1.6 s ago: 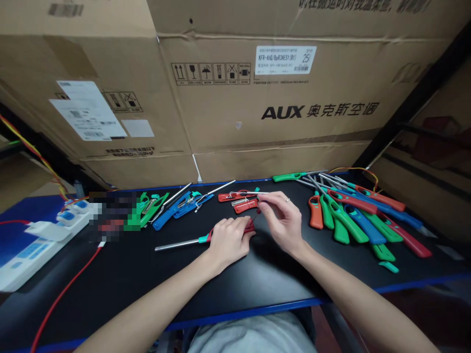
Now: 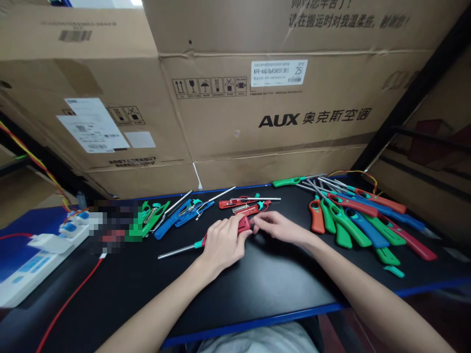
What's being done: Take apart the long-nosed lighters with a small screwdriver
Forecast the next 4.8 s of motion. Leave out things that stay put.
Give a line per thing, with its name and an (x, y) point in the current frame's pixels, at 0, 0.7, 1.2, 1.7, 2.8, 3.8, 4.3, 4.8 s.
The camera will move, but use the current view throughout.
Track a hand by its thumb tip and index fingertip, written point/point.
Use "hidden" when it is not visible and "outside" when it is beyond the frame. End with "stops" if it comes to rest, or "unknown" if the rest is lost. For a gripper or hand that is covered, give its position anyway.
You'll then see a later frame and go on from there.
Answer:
dark red long-nosed lighter: (224, 232) (224, 232) (227, 233) (244, 234) (235, 209) (248, 216) (248, 215) (194, 216)
green lighter shell half: hidden hidden hidden hidden (245, 222) (246, 219) (241, 217) (190, 215)
left hand: (248, 229)/(244, 217) (247, 228)/(244, 217) (250, 232)/(247, 217) (249, 240)/(247, 230) (238, 209)/(238, 206) (239, 227)/(243, 218) (243, 231)/(250, 225) (204, 216)/(204, 217)
right hand: (252, 218)/(255, 232) (246, 226)/(250, 237) (250, 227)/(252, 237) (249, 242)/(246, 228) (251, 221)/(248, 223) (283, 187)/(300, 206) (292, 178)/(310, 197) (275, 186)/(290, 198)

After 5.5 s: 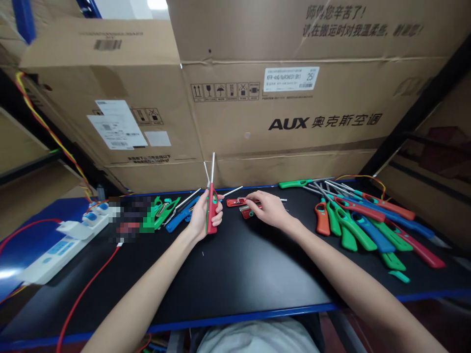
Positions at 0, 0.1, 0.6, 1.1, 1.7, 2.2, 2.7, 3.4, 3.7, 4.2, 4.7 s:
small purple screwdriver: hidden hidden hidden (272, 236) (274, 240) (270, 241) (295, 226) (270, 219) (274, 217) stops
dark red long-nosed lighter: (212, 209) (215, 212) (234, 208) (235, 224) (237, 215) (240, 232) (243, 236) (238, 241) (241, 235) stops
green lighter shell half: (215, 203) (211, 216) (233, 205) (219, 216) (202, 226) (202, 226) (212, 223) (222, 218) (216, 212) (210, 224) (212, 222)
left hand: (214, 190)/(223, 198) (216, 192)/(226, 198) (231, 209)/(236, 206) (224, 201)/(226, 212) (242, 218)/(242, 214) (229, 203)/(226, 206) (220, 199)/(226, 201) (224, 203)/(230, 199) (215, 202)/(213, 196) (211, 205)/(218, 202) (213, 218)/(216, 197)
right hand: (247, 202)/(245, 202) (242, 204)/(241, 206) (235, 208)/(230, 208) (245, 203)/(240, 203) (243, 207)/(239, 208) (243, 204)/(244, 212) (251, 212)/(252, 210) (231, 225)/(233, 225) (236, 220)/(239, 222) stops

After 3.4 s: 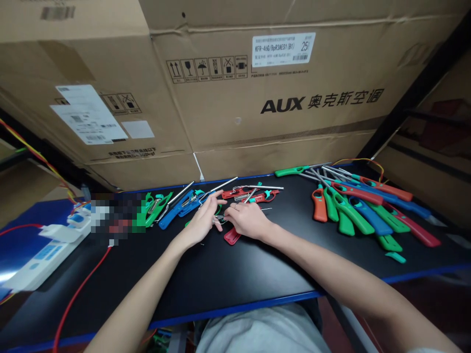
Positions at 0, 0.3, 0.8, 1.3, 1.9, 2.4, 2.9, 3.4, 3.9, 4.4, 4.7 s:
dark red long-nosed lighter: (234, 233) (237, 227) (238, 227) (238, 227) (240, 218) (221, 208) (213, 207) (216, 210) (211, 211) (199, 208) (199, 210)
green lighter shell half: (215, 212) (208, 206) (204, 218) (206, 216) (211, 202) (203, 192) (194, 195) (177, 206) stops
opened red lighter with metal tube: (236, 193) (236, 193) (236, 193) (236, 193) (236, 193) (235, 191) (230, 191) (226, 201) (221, 201) (209, 195) (208, 193)
opened orange-red lighter half: (258, 198) (258, 198) (258, 198) (258, 198) (257, 199) (256, 200) (247, 198) (232, 209) (231, 211) (214, 202) (212, 202)
opened blue lighter: (193, 205) (193, 205) (193, 205) (193, 205) (193, 205) (183, 198) (171, 201) (169, 205) (169, 205) (162, 205) (162, 205)
opened blue lighter: (174, 212) (174, 212) (174, 212) (174, 212) (174, 212) (167, 209) (163, 210) (162, 213) (162, 213) (155, 214) (156, 212)
left hand: (216, 196)/(224, 191) (207, 195)/(206, 188) (204, 198)/(212, 195) (207, 211)/(209, 190) (240, 238)/(232, 204) (217, 214)/(216, 204) (211, 214)/(207, 196) (225, 219)/(225, 199) (223, 216)/(224, 210) (206, 209)/(203, 205) (206, 224)/(205, 197)
right hand: (226, 218)/(228, 218) (232, 212)/(235, 214) (231, 215)/(232, 215) (232, 213)/(231, 212) (249, 223)/(245, 202) (263, 189)/(262, 179) (261, 199)/(257, 191) (246, 196)/(244, 187) (239, 190)/(239, 189) (225, 176)/(225, 179) (279, 167)/(274, 164)

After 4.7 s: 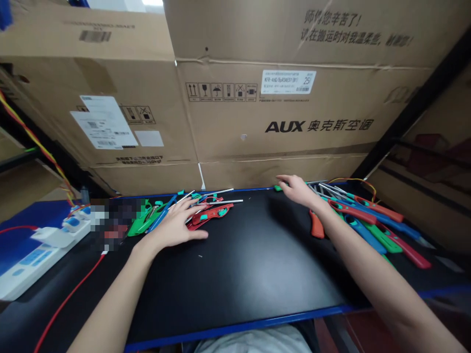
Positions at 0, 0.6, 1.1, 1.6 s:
dark red long-nosed lighter: (199, 220) (196, 217) (177, 232) (178, 230)
green long-nosed lighter: (350, 233) (350, 233) (343, 223) (298, 213)
opened red lighter with metal tube: (211, 204) (206, 204) (201, 208) (202, 207)
left hand: (205, 235)/(205, 207) (202, 222)/(197, 195) (217, 230)/(222, 212) (221, 232)/(228, 221)
right hand: (279, 182)/(274, 178) (312, 201)/(322, 197) (315, 196)/(314, 194) (306, 180)/(306, 178)

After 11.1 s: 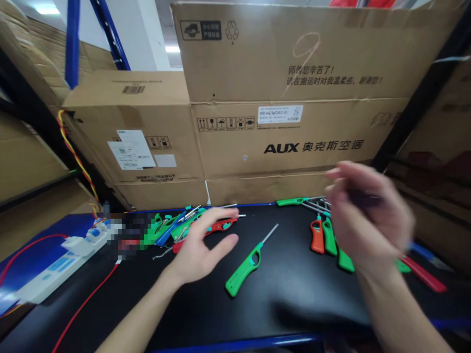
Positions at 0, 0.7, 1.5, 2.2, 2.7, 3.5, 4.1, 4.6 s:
small purple screwdriver: (362, 199) hidden hidden hidden (279, 212) (278, 219) (272, 220) (264, 215)
green long-nosed lighter: (244, 271) (238, 236) (239, 228) (245, 234) (252, 236) (250, 235) (253, 223) (257, 232)
left hand: (235, 237)/(236, 220) (245, 238)/(244, 234) (242, 234)/(239, 221) (246, 244)/(243, 225) (253, 246)/(247, 232) (250, 245)/(246, 230) (242, 231)/(242, 238) (257, 257)/(255, 249)
right hand: (335, 202)/(334, 174) (258, 230)/(255, 224) (253, 233)/(252, 221) (260, 234)/(262, 236) (277, 215)/(268, 207) (274, 221)/(272, 215) (264, 215)/(259, 216) (265, 212)/(260, 218)

